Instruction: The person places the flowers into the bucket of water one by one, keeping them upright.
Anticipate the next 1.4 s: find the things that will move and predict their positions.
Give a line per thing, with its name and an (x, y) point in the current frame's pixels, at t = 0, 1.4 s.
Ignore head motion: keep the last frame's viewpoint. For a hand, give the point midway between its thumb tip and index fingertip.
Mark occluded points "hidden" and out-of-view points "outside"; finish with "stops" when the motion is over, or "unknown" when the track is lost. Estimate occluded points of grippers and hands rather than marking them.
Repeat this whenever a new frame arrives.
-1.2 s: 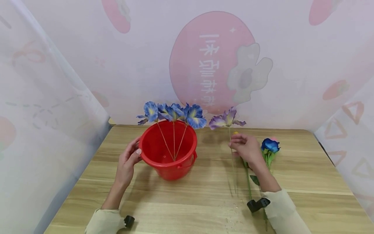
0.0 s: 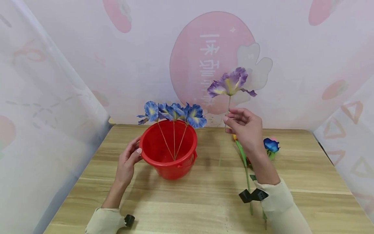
purple iris flower: (229, 105) (180, 90)
right hand: (219, 115) (173, 101)

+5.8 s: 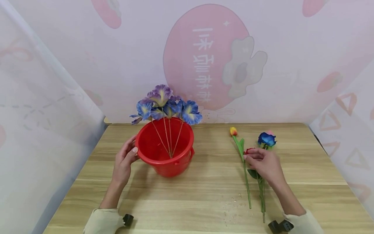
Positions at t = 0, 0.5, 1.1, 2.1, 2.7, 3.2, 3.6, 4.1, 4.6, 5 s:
yellow-orange tulip: (244, 161) (244, 161) (242, 161) (234, 144) (224, 128) (215, 116) (205, 103) (197, 93) (185, 92) (179, 99)
right hand: (237, 154) (237, 164) (235, 165) (228, 149) (217, 134) (208, 122) (198, 113) (189, 103) (178, 101) (172, 106)

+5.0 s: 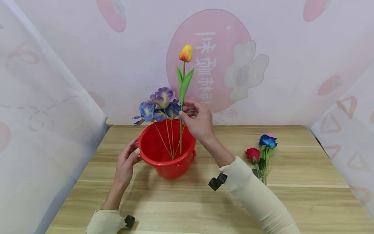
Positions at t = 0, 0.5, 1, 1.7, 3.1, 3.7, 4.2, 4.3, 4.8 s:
yellow-orange tulip: (182, 101) (178, 109) (175, 119) (175, 128) stops
right hand: (175, 108) (171, 116) (170, 121) (180, 123) (237, 136) (259, 144) (263, 153) (262, 155) (258, 160)

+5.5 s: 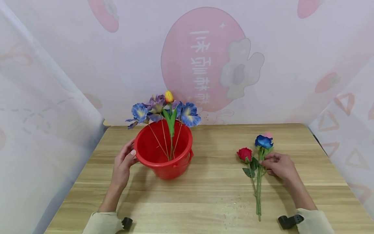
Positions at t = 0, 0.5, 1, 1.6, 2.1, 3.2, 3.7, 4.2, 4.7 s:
blue rose: (262, 161) (267, 159) (272, 152) (271, 146) (268, 138) (229, 113) (209, 104) (195, 98) (184, 96)
right hand: (253, 160) (258, 157) (261, 150) (261, 144) (258, 138) (221, 112) (201, 102) (187, 96) (177, 94)

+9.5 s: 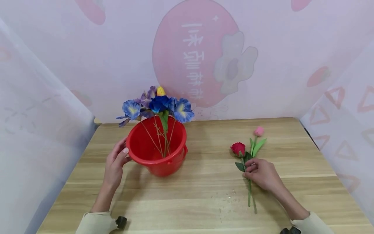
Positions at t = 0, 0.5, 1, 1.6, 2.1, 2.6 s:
red rose with leaves: (244, 164) (247, 149) (233, 129) (214, 118) (198, 112) (180, 104)
right hand: (237, 170) (240, 156) (225, 135) (207, 123) (191, 116) (174, 110)

